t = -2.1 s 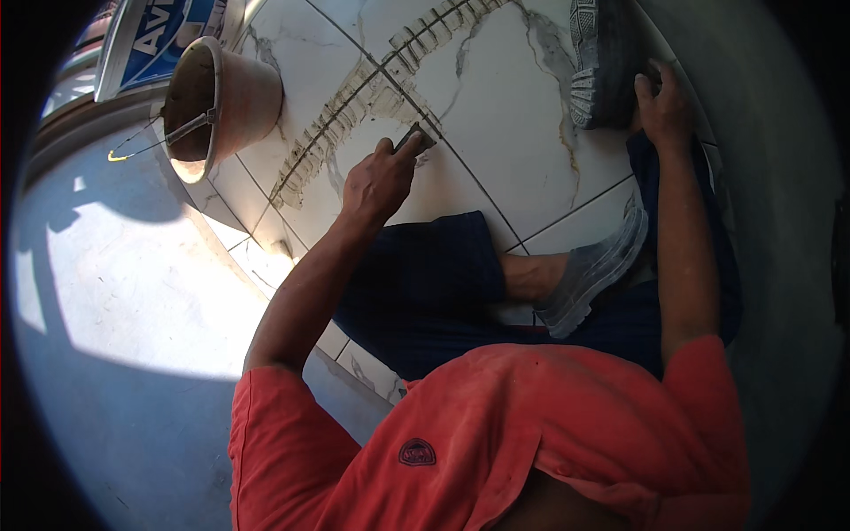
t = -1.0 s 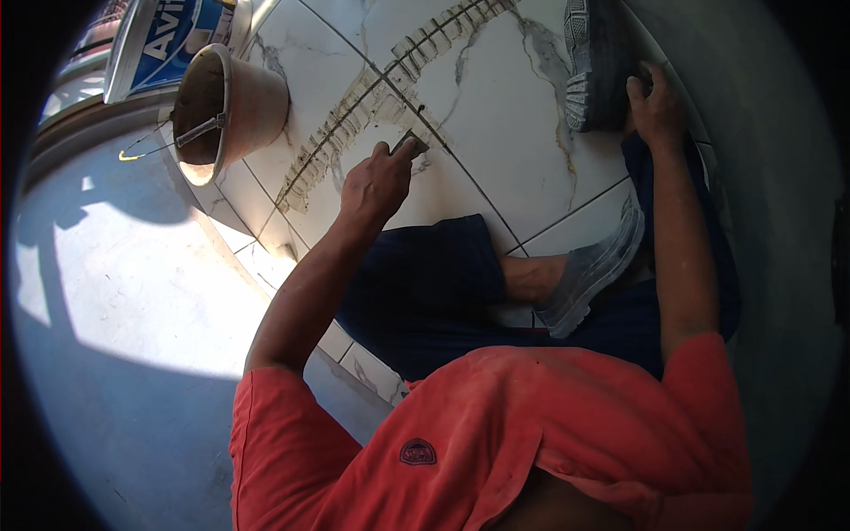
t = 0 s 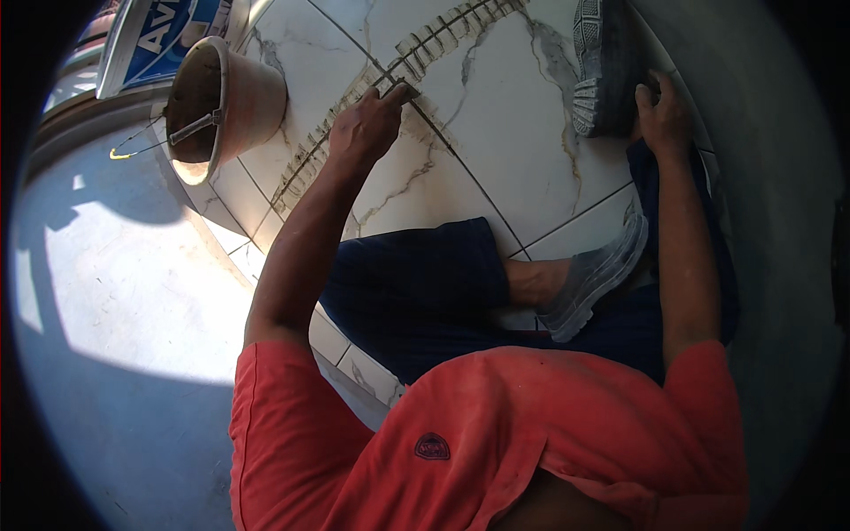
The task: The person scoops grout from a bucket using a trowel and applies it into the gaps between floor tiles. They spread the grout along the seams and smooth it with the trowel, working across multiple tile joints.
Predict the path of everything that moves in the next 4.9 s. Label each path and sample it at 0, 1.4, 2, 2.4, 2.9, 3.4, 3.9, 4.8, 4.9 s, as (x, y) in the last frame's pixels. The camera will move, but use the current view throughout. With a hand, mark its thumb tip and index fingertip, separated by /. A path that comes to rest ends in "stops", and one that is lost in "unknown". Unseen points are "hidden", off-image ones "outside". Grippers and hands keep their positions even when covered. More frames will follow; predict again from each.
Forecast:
small trowel (putty knife) with wooden handle: (396, 94) (368, 122) (370, 88) (180, 207) (191, 156) (187, 177) (185, 202) (442, 158) (440, 152)
left hand: (391, 109)/(404, 95) (366, 132)/(378, 120) (365, 97)/(377, 85) (182, 214)/(177, 189) (200, 138)/(210, 139) (238, 119)/(252, 116) (181, 220)/(186, 201) (442, 178)/(448, 151) (441, 174)/(448, 147)
right hand: (640, 84)/(652, 72) (640, 88)/(651, 73) (641, 85)/(652, 70) (653, 90)/(665, 76) (662, 94)/(671, 79) (676, 109)/(686, 93) (677, 131)/(692, 113) (669, 138)/(683, 118) (671, 137)/(686, 116)

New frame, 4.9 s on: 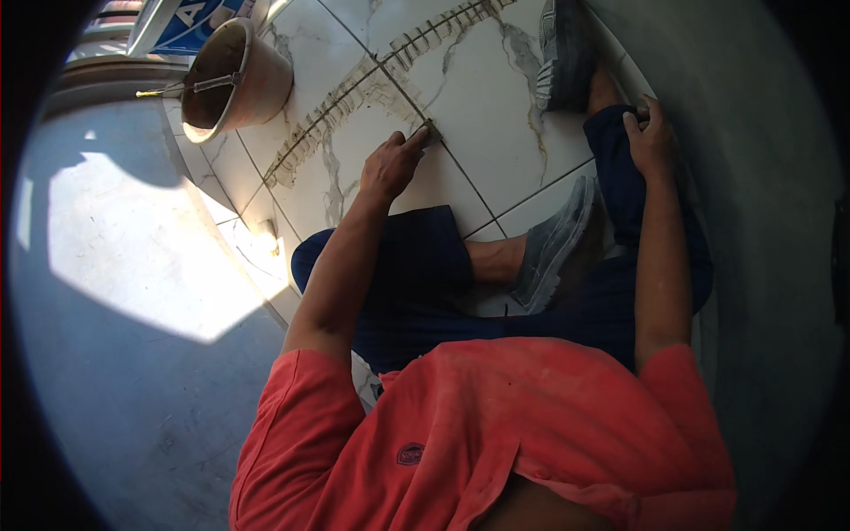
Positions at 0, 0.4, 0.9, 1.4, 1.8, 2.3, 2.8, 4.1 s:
small trowel (putty knife) with wooden handle: (418, 135) (422, 139) (420, 128) (408, 152) (427, 146) (431, 147) (435, 140) (444, 154)
left hand: (419, 155)/(426, 131) (416, 158)/(425, 137) (418, 138)/(424, 127) (405, 153)/(417, 151) (425, 160)/(430, 141) (424, 168)/(432, 144) (431, 151)/(437, 139) (439, 167)/(449, 149)

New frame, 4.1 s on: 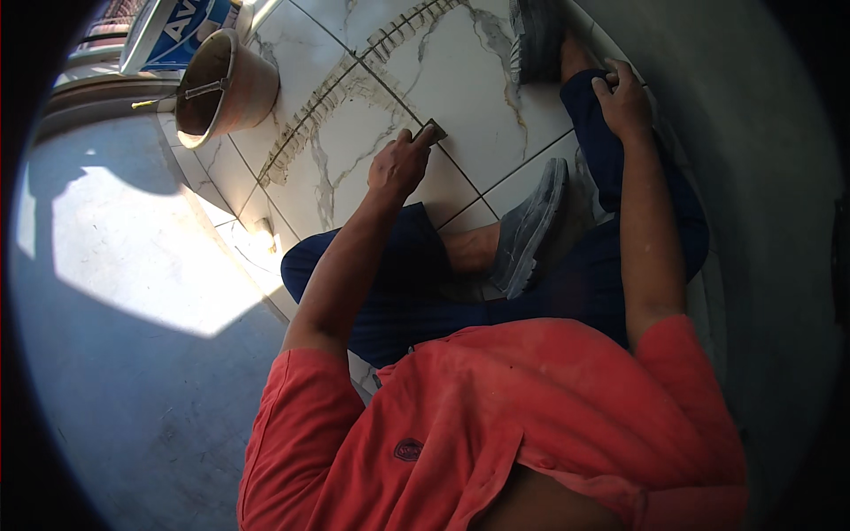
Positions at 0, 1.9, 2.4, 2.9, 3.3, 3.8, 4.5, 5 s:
small trowel (putty knife) with wooden handle: (428, 135) (431, 149) (432, 139) (427, 149) (429, 149) (426, 155) (423, 172) (415, 166)
left hand: (423, 148)/(432, 130) (425, 170)/(432, 150) (427, 150)/(431, 140) (421, 166)/(425, 153) (426, 167)/(430, 145) (424, 177)/(428, 154) (422, 191)/(425, 170) (412, 185)/(416, 163)

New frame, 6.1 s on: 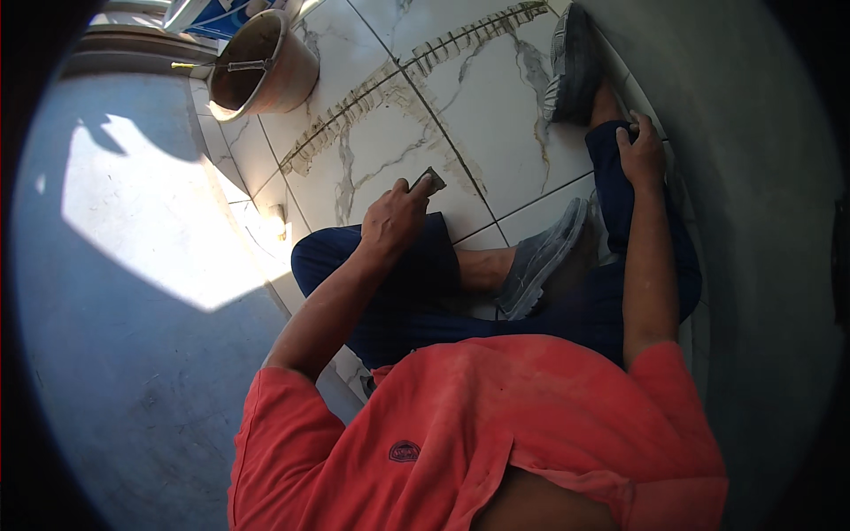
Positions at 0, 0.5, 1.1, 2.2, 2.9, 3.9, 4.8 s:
small trowel (putty knife) with wooden handle: (425, 183) (212, 114) hidden (217, 132) (427, 124) (477, 232) (560, 197)
left hand: (423, 202)/(426, 180) (210, 118)/(208, 108) (259, 88)/(264, 86) (225, 108)/(240, 102) (431, 107)/(460, 122) (454, 236)/(474, 229) (335, 261)/(317, 241)
right hand: (620, 127)/(632, 111) (634, 141)/(644, 122) (645, 146)/(655, 127) (657, 185)/(670, 163) (752, 433)/(769, 407) (488, 271)/(489, 215) (570, 178)/(559, 170)

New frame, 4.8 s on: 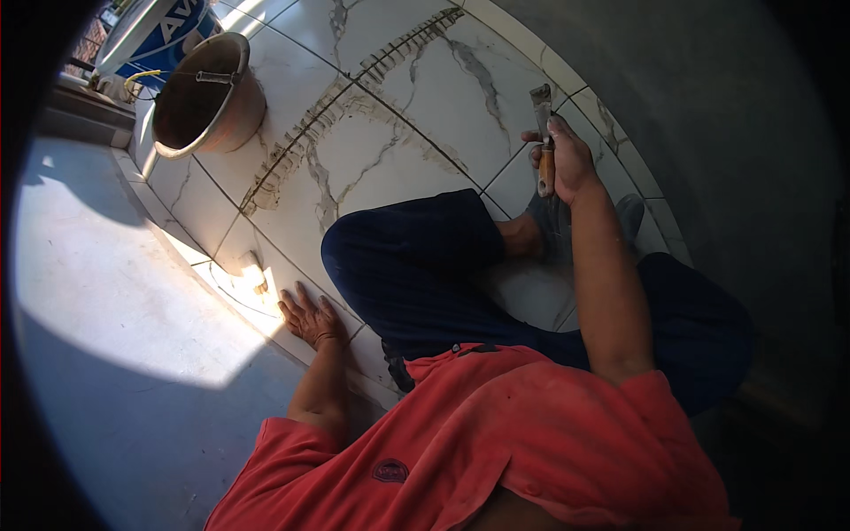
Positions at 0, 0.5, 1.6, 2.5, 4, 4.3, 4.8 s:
small trowel (putty knife) with wooden handle: (545, 139) (564, 154) (482, 200) (476, 200) (508, 200) (502, 196) (505, 193)
left hand: (321, 299)/(296, 284) (324, 299)/(298, 280) (323, 300)/(297, 281) (321, 303)/(294, 283) (305, 298)/(279, 292) (303, 283)/(274, 289) unknown
right hand: (550, 121)/(536, 120) (559, 134)/(548, 135) (478, 197)/(486, 187) (478, 195)/(485, 190) (515, 209)/(507, 191) (510, 206)/(502, 189) (518, 202)/(505, 185)

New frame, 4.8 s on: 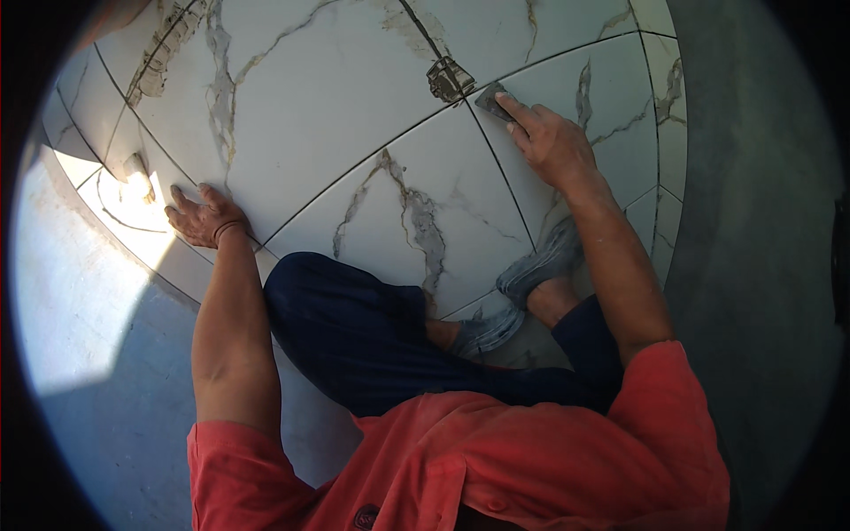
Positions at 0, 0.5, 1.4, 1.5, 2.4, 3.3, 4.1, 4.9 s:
small trowel (putty knife) with wooden handle: (499, 106) (496, 114) (499, 94) (512, 107) (522, 84) (538, 93) (494, 92) (549, 81)
right hand: (513, 127)/(503, 95) (504, 142)/(502, 111) (506, 121)/(503, 93) (516, 133)/(513, 104) (526, 107)/(526, 79) (543, 115)/(541, 90) (502, 116)/(499, 92) (550, 98)/(552, 72)

